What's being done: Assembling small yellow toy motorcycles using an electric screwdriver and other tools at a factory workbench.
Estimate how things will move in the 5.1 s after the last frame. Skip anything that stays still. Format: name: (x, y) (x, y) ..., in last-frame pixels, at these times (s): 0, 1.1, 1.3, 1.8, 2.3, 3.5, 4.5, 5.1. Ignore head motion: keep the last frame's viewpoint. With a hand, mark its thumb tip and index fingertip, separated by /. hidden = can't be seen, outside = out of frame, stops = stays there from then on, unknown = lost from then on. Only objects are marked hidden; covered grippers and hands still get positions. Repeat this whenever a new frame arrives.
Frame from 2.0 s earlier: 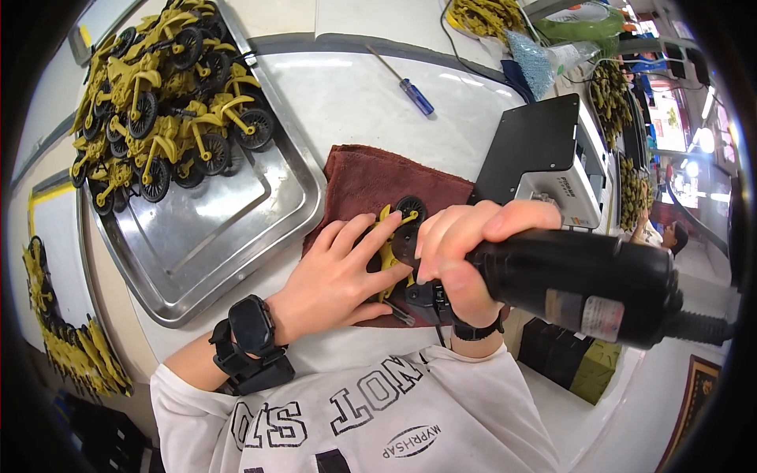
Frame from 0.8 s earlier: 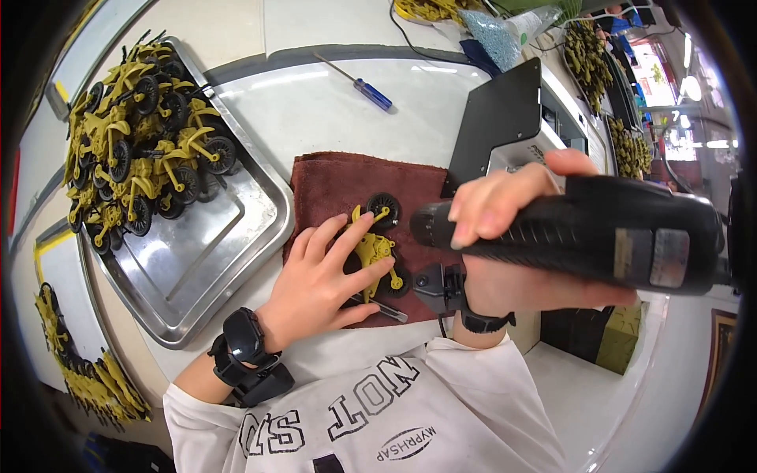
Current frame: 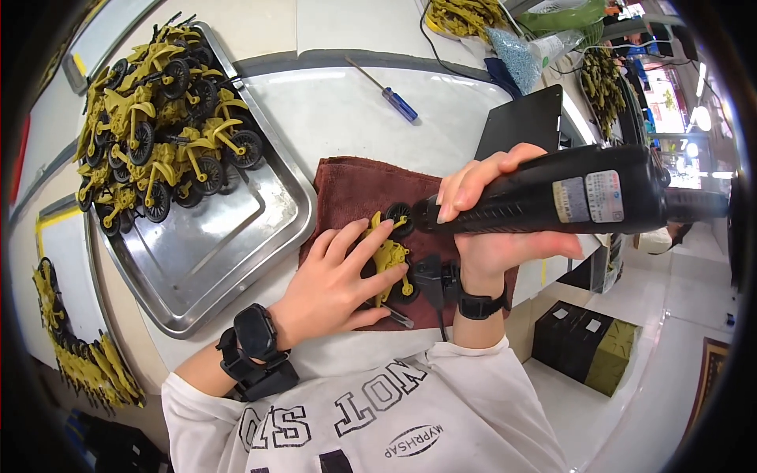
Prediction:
black electric screwdriver: (544, 197) (570, 278) (569, 264) (565, 261) (563, 258) (567, 289) (577, 311) (629, 287)
yellow toy motorcycle: (389, 257) (95, 311) (44, 322) (46, 308) (48, 297) (47, 303) stops
yellow toy motorcycle: hidden (62, 152) (62, 152) (62, 152) (62, 152) (83, 127) (374, 244) (383, 267)
left hand: (379, 311)/(401, 272) (132, 370)/(121, 347) (61, 332)/(55, 315) (58, 308)/(54, 300) (59, 308)/(38, 280) (106, 164)/(116, 108) (381, 323)/(353, 216) (353, 314)/(386, 235)
right hand: (593, 269)/(501, 152) (673, 319)/(649, 257) (651, 301)/(610, 247) (647, 289)/(610, 241) (636, 279)/(582, 233) (613, 306)/(589, 250) (623, 343)/(600, 269) (654, 349)/(652, 240)

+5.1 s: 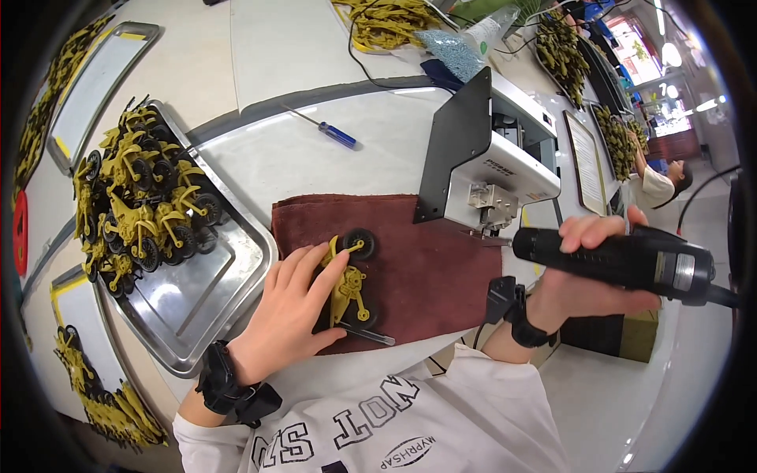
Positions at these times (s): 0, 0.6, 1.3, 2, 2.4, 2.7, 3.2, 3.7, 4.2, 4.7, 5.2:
black electric screwdriver: (613, 257) (530, 349) (476, 288) (624, 243) (590, 228) (505, 347) (437, 377) (618, 265) (512, 365) (482, 345) (476, 349)
left hand: (335, 331)/(346, 254) (357, 333)/(350, 264) (362, 331)/(364, 269) (351, 332)/(353, 293) (354, 331)/(354, 294) (353, 333)/(350, 296) (350, 333)/(357, 295) (354, 333)/(356, 295) (350, 332)/(355, 294) (352, 333)/(361, 291) unknown
right hand: (658, 320)/(630, 198) (585, 409)/(553, 296) (515, 335)/(458, 236) (666, 313)/(641, 182) (648, 258)/(590, 180) (547, 412)/(493, 298) (442, 429)/(397, 336) (655, 336)/(643, 199) (560, 418)/(531, 317) (516, 404)/(462, 313) (502, 412)/(457, 310)

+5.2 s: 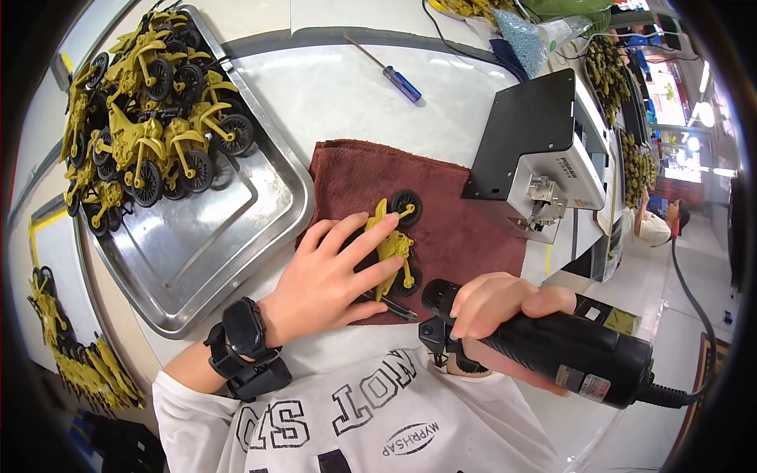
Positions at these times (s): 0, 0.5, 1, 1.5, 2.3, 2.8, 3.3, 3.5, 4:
black electric screwdriver: (542, 343) (614, 321) (591, 325) (554, 284) (640, 241) (600, 224) (581, 207) (579, 203) (542, 194)
yellow toy motorcycle: (391, 245) (391, 244) (391, 244) (389, 239) (384, 244) (388, 246) (390, 249) (391, 246) (398, 259)
right hand: (550, 406)/(536, 302) (635, 379)/(645, 291) (615, 393)/(624, 257) (541, 339)/(502, 214) (672, 304)/(654, 200) (632, 306)/(578, 143) (626, 287)/(559, 133) (624, 286)/(553, 129) (552, 245)/(501, 164)

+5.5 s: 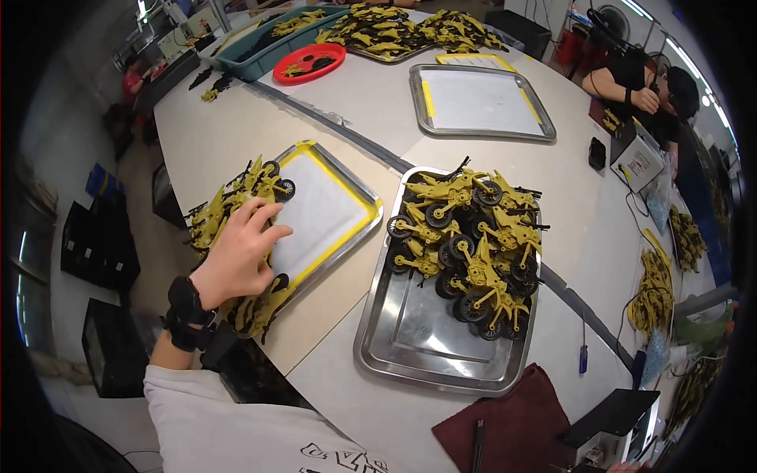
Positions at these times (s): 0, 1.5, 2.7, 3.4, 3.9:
yellow toy motorcycle: (258, 232) hidden (227, 274) (279, 231) (277, 227)
left hand: (260, 260)/(286, 234) (239, 285)/(242, 272) (128, 470)/outside (280, 247)/(274, 221) (275, 237)/(266, 217)

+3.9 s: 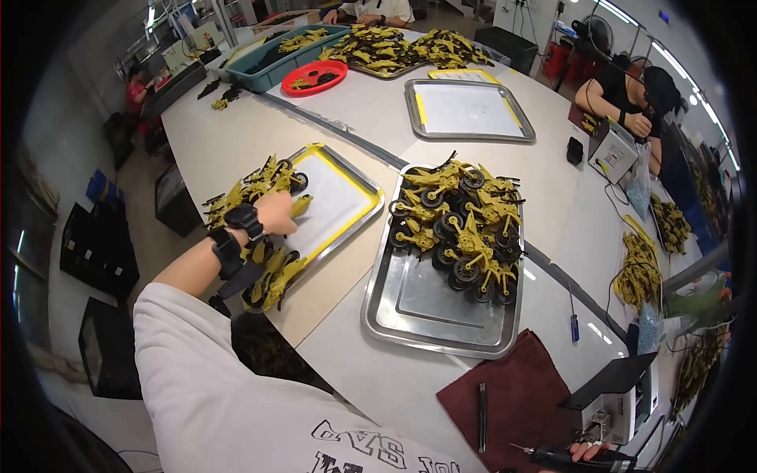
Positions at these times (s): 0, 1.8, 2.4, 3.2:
yellow toy motorcycle: (435, 180) (446, 178) (523, 306) (513, 389)
left hand: (288, 223)/(281, 206) (442, 186)/(453, 151) (493, 319)/(539, 276) (479, 406)/(530, 376)
right hand: (620, 472)/(608, 445) (575, 457)/(594, 450) (580, 449)/(604, 444) (579, 459)/(609, 445)

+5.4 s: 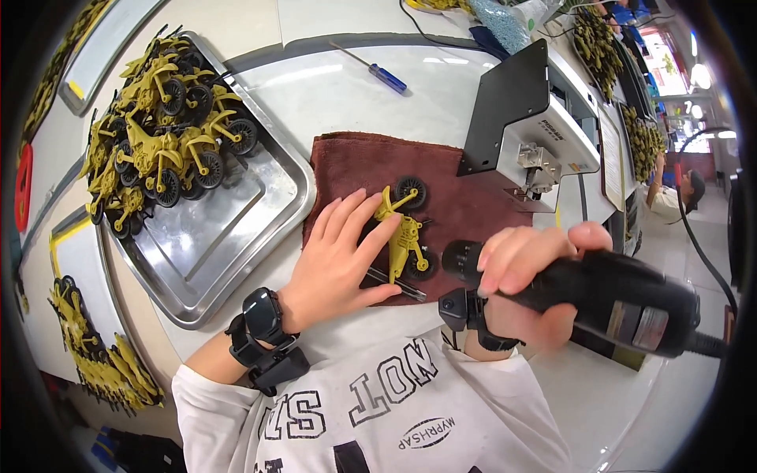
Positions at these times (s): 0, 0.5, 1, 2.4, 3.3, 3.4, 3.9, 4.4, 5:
black electric screwdriver: (574, 290) (554, 240) (550, 239) (654, 211) (593, 227) (575, 221) (575, 301) (568, 297) (559, 292)
left hand: (392, 287)/(398, 217) (393, 288)/(405, 239) (393, 290)/(406, 243) (391, 288)/(404, 244) (392, 288)/(405, 243) (391, 289)/(403, 243) (394, 285)/(389, 251) (381, 277)/(382, 262) (381, 273)/(384, 257)
right hand: (557, 323)/(589, 216) (513, 259)/(537, 166) (500, 258)/(523, 192) (675, 191)/(668, 162) (596, 220)/(601, 168) (570, 207)/(578, 169) (612, 356)/(625, 240) unknown

